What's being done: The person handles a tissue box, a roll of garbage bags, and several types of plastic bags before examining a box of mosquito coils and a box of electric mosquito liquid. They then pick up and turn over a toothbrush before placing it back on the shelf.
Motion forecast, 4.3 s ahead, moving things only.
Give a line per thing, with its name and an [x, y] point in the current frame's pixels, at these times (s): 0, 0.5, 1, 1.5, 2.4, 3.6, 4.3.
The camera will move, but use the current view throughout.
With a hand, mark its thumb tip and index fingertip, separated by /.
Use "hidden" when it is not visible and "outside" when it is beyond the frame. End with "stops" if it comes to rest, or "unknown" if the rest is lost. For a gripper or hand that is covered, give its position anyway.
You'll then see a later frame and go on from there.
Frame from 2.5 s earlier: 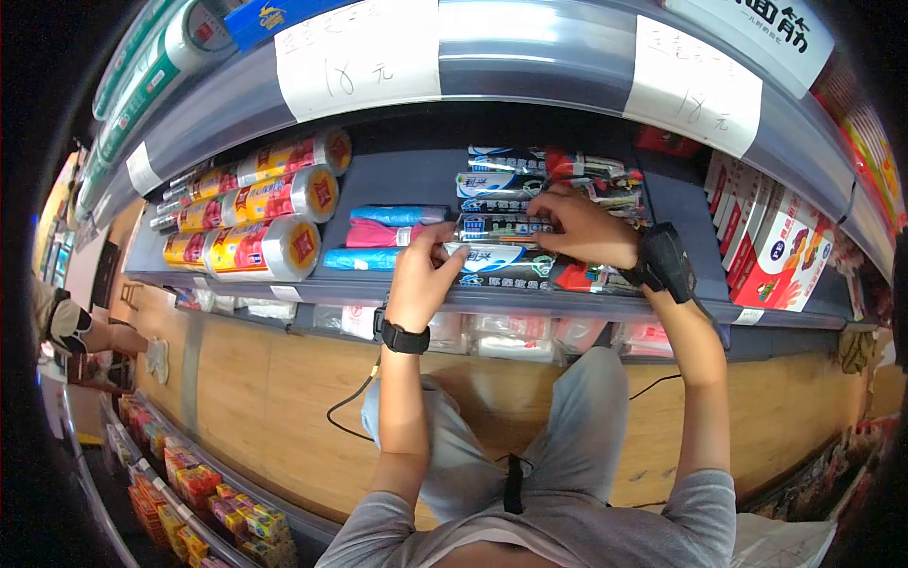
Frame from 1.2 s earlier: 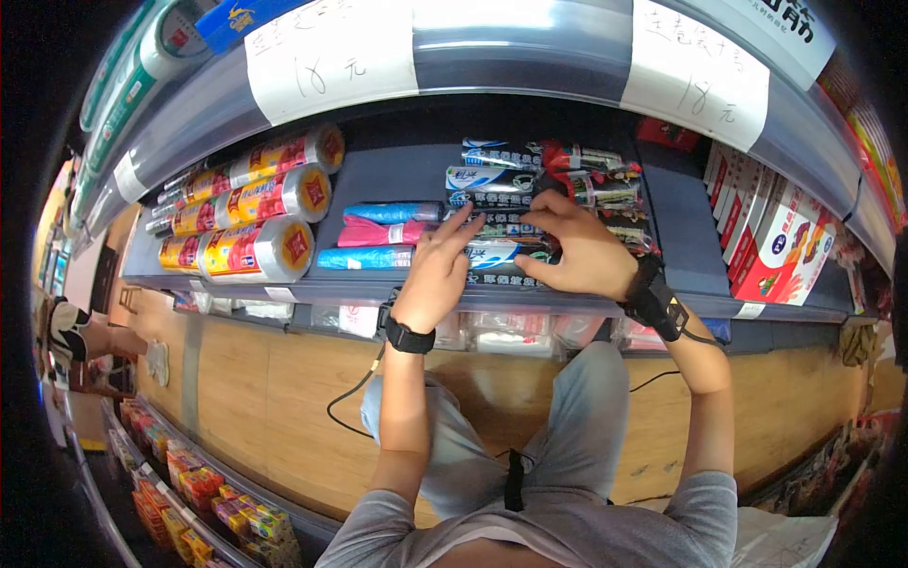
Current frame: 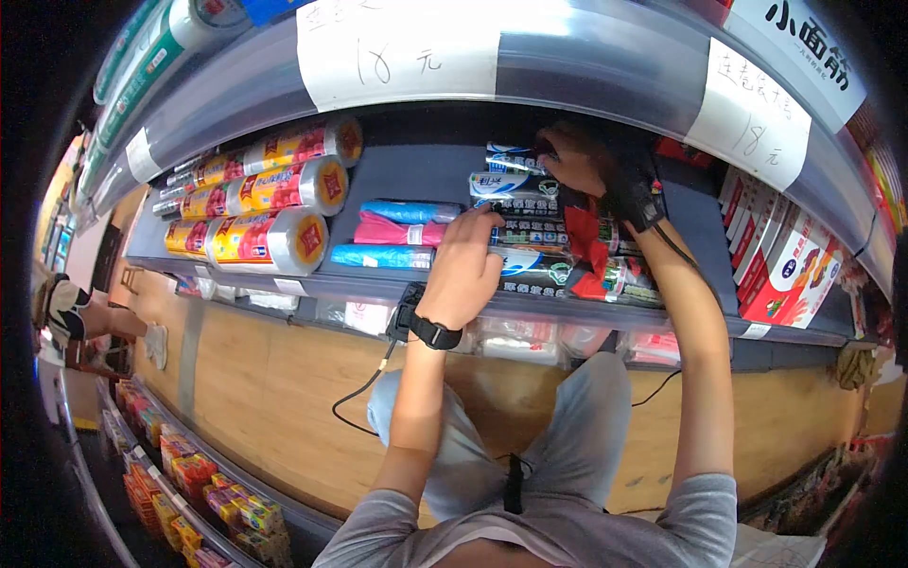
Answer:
pack of size 9 zip bags: [519, 338] [519, 338] [519, 338] [519, 338] [519, 338] [540, 361] [529, 389]
left hand: [486, 252]/[496, 221] [489, 250]/[493, 222] [410, 239]/[408, 222] [417, 268]/[434, 247] [516, 359]/[518, 349] [515, 372]/[521, 349] [491, 413]/[494, 394]
right hand: [541, 157]/[542, 135] [523, 170]/[515, 154] [509, 161]/[512, 133] [540, 371]/[540, 351] [541, 310]/[548, 298] [569, 381]/[570, 367] [547, 423]/[559, 402]

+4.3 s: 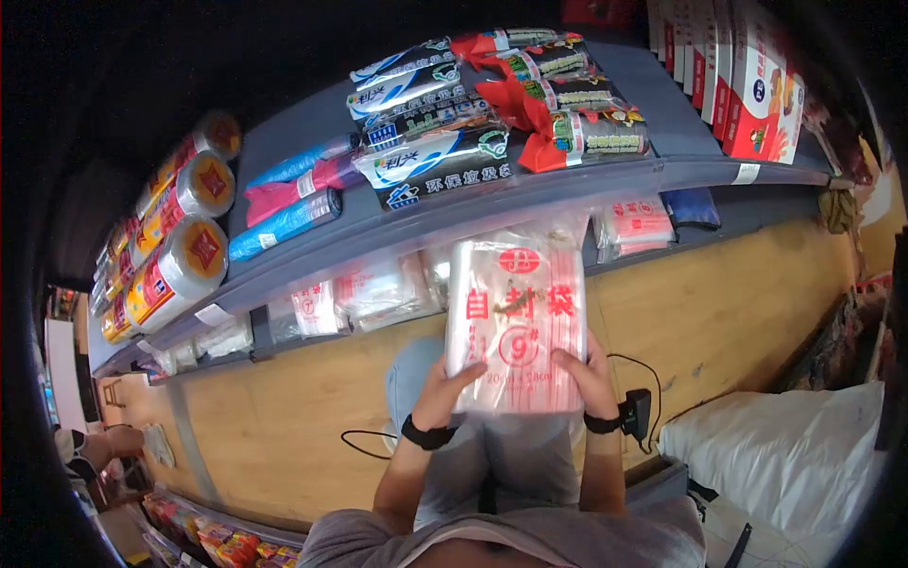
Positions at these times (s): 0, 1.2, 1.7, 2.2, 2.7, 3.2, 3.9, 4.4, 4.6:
pack of size 9 zip bags: [518, 321] [494, 280] [497, 272] [492, 292] [496, 318] [497, 320] [475, 261] [466, 259] [466, 259]
pack of size 8 zip bags: [386, 290] [386, 290] [386, 290] [386, 290] [386, 290] [386, 290] [386, 290] [369, 296] [370, 295]
left hand: [483, 367]/[480, 344] [467, 303]/[484, 298] [467, 280]/[482, 277] [469, 319]/[476, 308] [466, 362]/[461, 342] [456, 354]/[462, 341] [360, 275]/[337, 270] [346, 272]/[345, 269] [346, 277]/[336, 268]
right hand: [556, 354]/[560, 323] [529, 266]/[526, 268] [524, 248]/[517, 253] [540, 295]/[537, 274] [528, 361]/[539, 326] [530, 367]/[543, 326] [498, 247]/[515, 215] [506, 271]/[526, 244] [470, 299]/[475, 276]

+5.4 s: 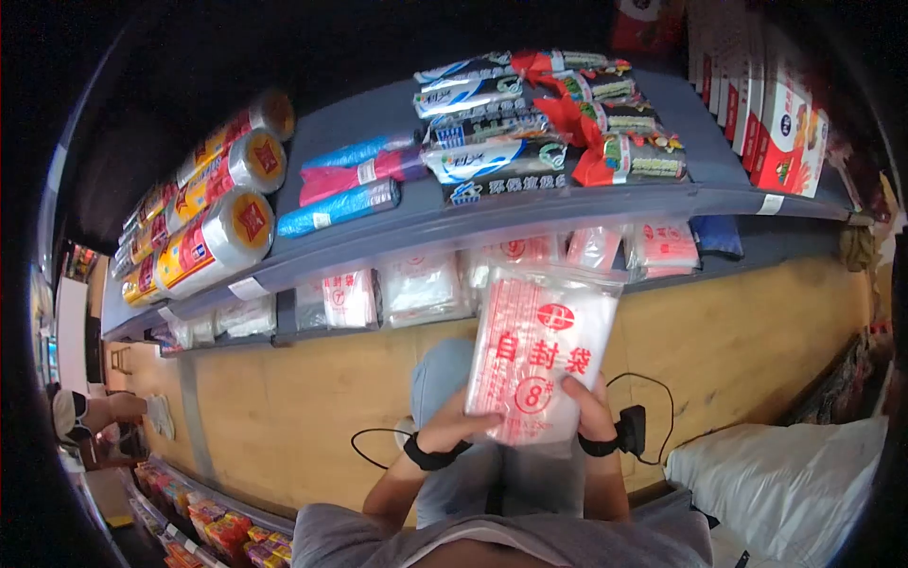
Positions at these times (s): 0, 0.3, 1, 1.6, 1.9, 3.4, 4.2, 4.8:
pack of size 8 zip bags: [542, 355] [546, 346] [517, 290] [532, 290] [485, 269] [549, 282] [549, 258] [536, 258]
left hand: [500, 420]/[500, 377] [506, 429]/[511, 389] [502, 394]/[501, 360] [507, 393]/[498, 357] [528, 392]/[506, 360] [502, 416]/[491, 363] [496, 386]/[474, 333] [462, 367]/[434, 306]
right hand: [566, 378]/[559, 359] [582, 376]/[575, 351] [548, 368]/[556, 320] [563, 368]/[580, 314] [525, 428]/[582, 339] [582, 387]/[568, 304] [498, 401]/[546, 296] [593, 311]/[567, 267]

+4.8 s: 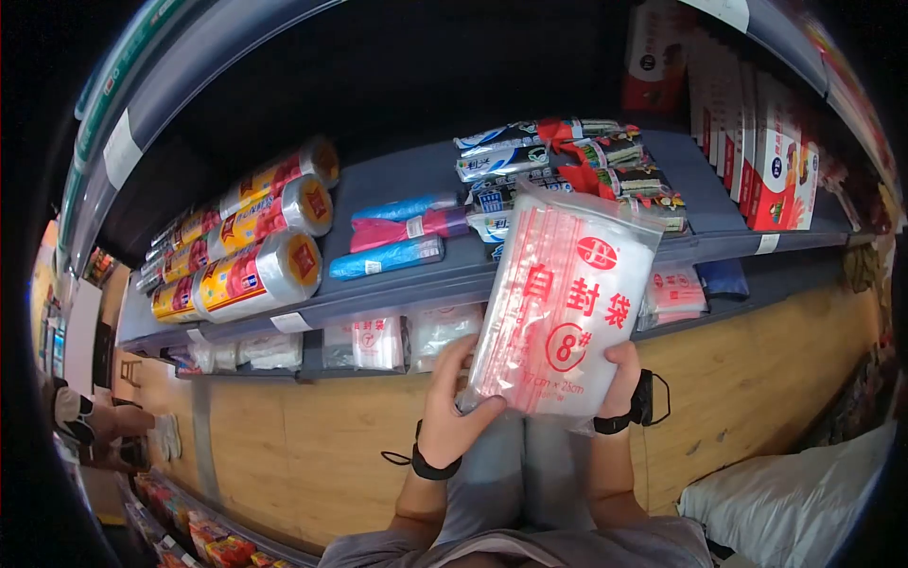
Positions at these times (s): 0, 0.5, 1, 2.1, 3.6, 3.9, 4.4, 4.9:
pack of size 8 zip bags: [565, 305] [557, 296] [538, 393] [441, 335] [425, 337] stops
pack of 22x38 plastic bags: [270, 351] [270, 351] [270, 351] [270, 351] [284, 359] [290, 360] [325, 387] [491, 385]
left hand: [500, 397]/[478, 345] [513, 397]/[509, 367] [513, 459]/[521, 430] [422, 339]/[406, 330] [303, 379]/[309, 376] [298, 365]/[304, 361] [323, 425]/[327, 411] [463, 488]/[468, 442]
right hand: [610, 349]/[587, 314] [600, 327]/[580, 304] [564, 422]/[561, 390] [530, 394]/[518, 381] [526, 380]/[524, 377] [527, 383]/[523, 376] [447, 426]/[437, 415] [555, 381]/[535, 367]

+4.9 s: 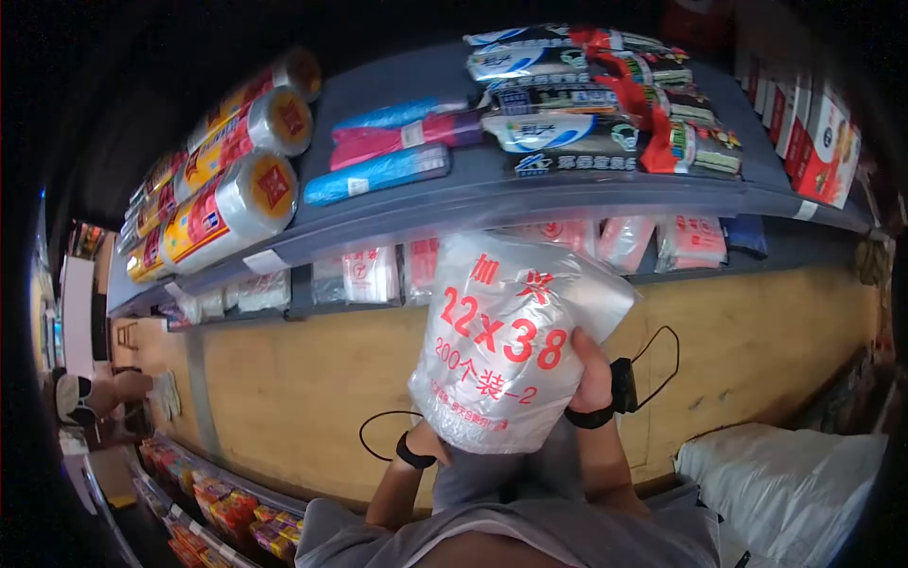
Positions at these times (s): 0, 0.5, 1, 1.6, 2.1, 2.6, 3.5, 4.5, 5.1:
pack of 22x38 plastic bags: [511, 341] [570, 366] [602, 345] [595, 371] [552, 376] [559, 391] [608, 421] [596, 393] [647, 441]
left hand: [467, 447]/[472, 392] [461, 409]/[469, 356] [467, 366]/[456, 324] [463, 331]/[433, 272] [447, 336]/[416, 269] [460, 352]/[436, 293] [593, 492]/[630, 391] [463, 382]/[445, 331] [548, 492]/[567, 465]
right hand: [581, 332]/[556, 311] [635, 330]/[607, 307] [623, 324]/[640, 252] [613, 302]/[626, 257] [620, 309]/[623, 251] [610, 323]/[626, 276] [645, 395]/[612, 334] [660, 355]/[626, 294] [552, 473]/[583, 368]

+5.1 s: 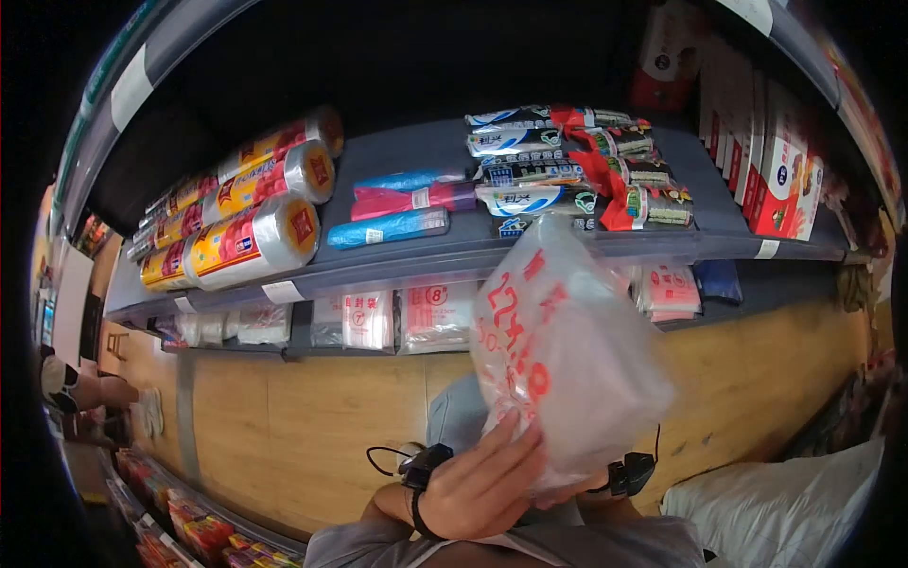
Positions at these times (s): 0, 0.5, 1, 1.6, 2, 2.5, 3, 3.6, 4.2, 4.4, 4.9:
pack of 22x38 plastic bags: [565, 358] [592, 345] [547, 330] [510, 310] [511, 303] [424, 356] [304, 396] [261, 325] stops
left hand: [523, 485]/[536, 453] [549, 514]/[588, 445] [457, 388]/[447, 326] [437, 369]/[398, 307] [435, 364]/[397, 297] [338, 441]/[365, 387] [296, 409]/[290, 398] [268, 340]/[268, 340] [284, 301]/[291, 297] [276, 307]/[282, 304] [280, 342]/[281, 339]
right hand: [527, 473]/[550, 383] [653, 412]/[605, 357] [637, 361]/[588, 317] [574, 329]/[590, 282] [580, 319]/[584, 291] [490, 399]/[506, 368] [425, 427]/[414, 403] [435, 427]/[430, 416] [443, 424]/[439, 414] [441, 422]/[439, 415] [452, 421]/[448, 415]

